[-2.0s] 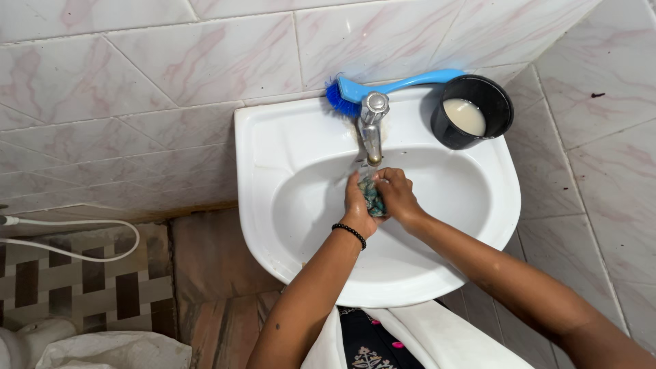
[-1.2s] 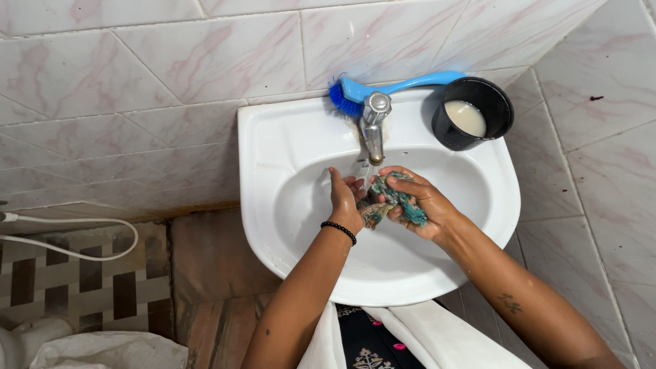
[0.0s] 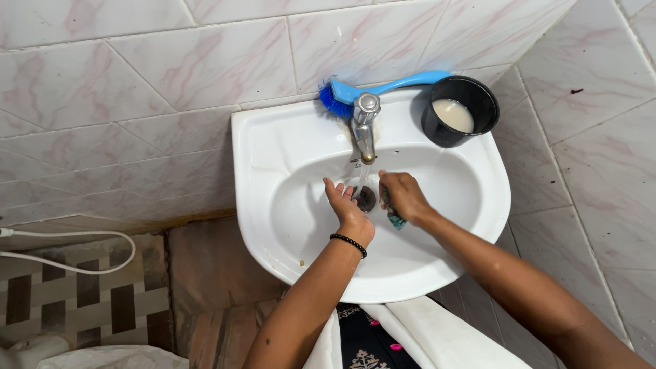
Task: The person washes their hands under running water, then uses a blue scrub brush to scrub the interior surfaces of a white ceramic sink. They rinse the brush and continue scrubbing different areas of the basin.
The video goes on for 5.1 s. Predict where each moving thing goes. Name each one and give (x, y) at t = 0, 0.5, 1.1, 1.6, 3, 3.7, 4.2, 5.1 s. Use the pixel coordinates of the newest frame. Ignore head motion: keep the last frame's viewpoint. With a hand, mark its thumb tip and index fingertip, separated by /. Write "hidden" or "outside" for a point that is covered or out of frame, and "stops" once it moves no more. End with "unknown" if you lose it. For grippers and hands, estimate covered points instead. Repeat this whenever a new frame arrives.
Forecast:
green and beige scouring pad: (392, 208) (467, 97) (470, 113) stops
left hand: (328, 181)/(342, 186) (325, 172)/(349, 174) (355, 162)/(374, 165) (361, 169)/(383, 174) (328, 167)/(345, 165) (259, 165)/(254, 152) (248, 168)/(248, 152) (233, 165)/(243, 154)
right hand: (382, 169)/(382, 197) (456, 89)/(463, 82) (368, 155)/(367, 167) (334, 180)/(347, 201) (349, 166)/(352, 169) (281, 176)/(270, 156) (283, 175)/(267, 157) (284, 282)/(271, 242)

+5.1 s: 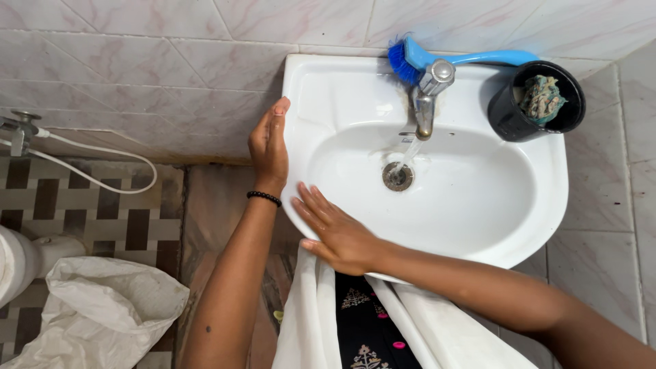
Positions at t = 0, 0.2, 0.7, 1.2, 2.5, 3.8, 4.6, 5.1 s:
left hand: (274, 109)/(284, 100) (289, 111)/(289, 100) (392, 136)/(403, 139) (339, 131)/(323, 113) (334, 135)/(344, 129) (403, 139)/(414, 140) (506, 140)/(519, 109) (490, 142)/(491, 113)
right hand: (305, 240)/(297, 197) (390, 224)/(372, 203) (419, 143)/(412, 139) (333, 173)/(321, 168) (357, 138)/(342, 143) (424, 144)/(423, 140) (432, 126)/(447, 93) (461, 127)/(479, 103)

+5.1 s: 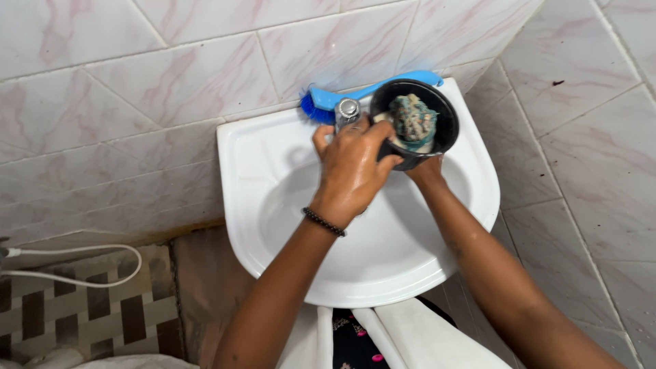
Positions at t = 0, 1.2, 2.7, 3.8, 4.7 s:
black plastic cup: (412, 124) (266, 137) (268, 143) stops
left hand: (398, 162)/(389, 139) (275, 170)/(260, 163) (333, 187)/(333, 180) (331, 167)/(345, 160) (324, 167)/(334, 164)
right hand: (392, 145)/(400, 121) (412, 118)/(411, 120) (407, 137)/(399, 133) (435, 141)/(436, 149) (368, 236)/(360, 226)

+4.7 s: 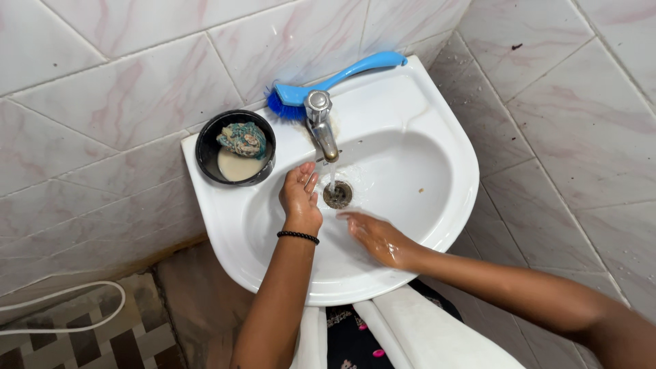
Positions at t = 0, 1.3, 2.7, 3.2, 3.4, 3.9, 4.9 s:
left hand: (298, 167)/(308, 163) (294, 176)/(302, 174) (324, 177)/(338, 177) (326, 179)/(332, 178) (304, 172)/(318, 166) (304, 171)/(320, 164) (307, 172)/(314, 165)
right hand: (353, 230)/(344, 221) (303, 267)/(300, 252) (361, 174)/(352, 181) (363, 159)/(353, 167) (352, 166)/(337, 165) (325, 133)/(322, 143) (334, 165)/(324, 166)

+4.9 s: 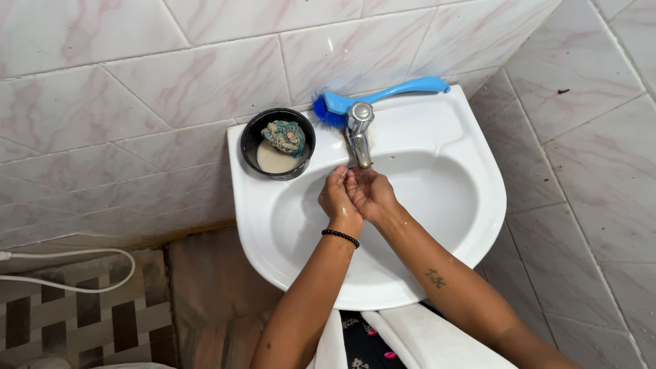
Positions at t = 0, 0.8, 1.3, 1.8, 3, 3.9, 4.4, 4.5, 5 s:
blue scrub brush: (376, 97) (376, 97) (376, 97) (376, 97) (397, 92) (466, 116) (466, 138) (472, 137) (345, 220)
left hand: (338, 172)/(345, 167) (373, 110)/(371, 97) (375, 130)/(375, 123) (378, 126)/(362, 100) (375, 124)/(376, 98) (369, 132)/(350, 102) (369, 129)/(351, 104) (368, 129)/(351, 104) (342, 130)/(343, 132)
right hand: (364, 171)/(354, 170) (374, 77)/(363, 91) (375, 172)/(372, 173) (370, 93)/(363, 99) (405, 101)/(415, 97) (461, 136)/(469, 129) (453, 149)/(475, 126) (453, 147)/(469, 130) (390, 165)/(381, 167)

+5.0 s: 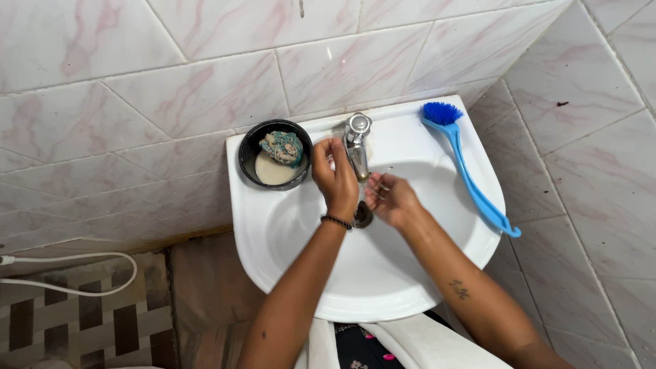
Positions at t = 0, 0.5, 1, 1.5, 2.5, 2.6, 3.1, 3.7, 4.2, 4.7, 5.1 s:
black plastic cup: (275, 155) (275, 155) (275, 155) (275, 155) (305, 155) (357, 156) (449, 126) stops
left hand: (338, 142)/(339, 143) (330, 182)/(345, 176) (354, 194)/(365, 194) (334, 117)/(349, 119) (336, 191)/(342, 186) (328, 195)/(331, 189) (338, 192)/(341, 188) (349, 177)/(371, 179) (349, 179)/(356, 180) (322, 178)/(339, 173) (321, 179)/(338, 174)
right hand: (386, 175)/(377, 177) (372, 180)/(356, 178) (386, 199)/(381, 195) (362, 103)/(360, 114) (339, 153)/(332, 142) (394, 154)/(384, 142) (442, 151)/(443, 153) (340, 192)/(343, 191) (365, 179)/(354, 181) (365, 172)/(352, 170) (362, 176)/(352, 172)

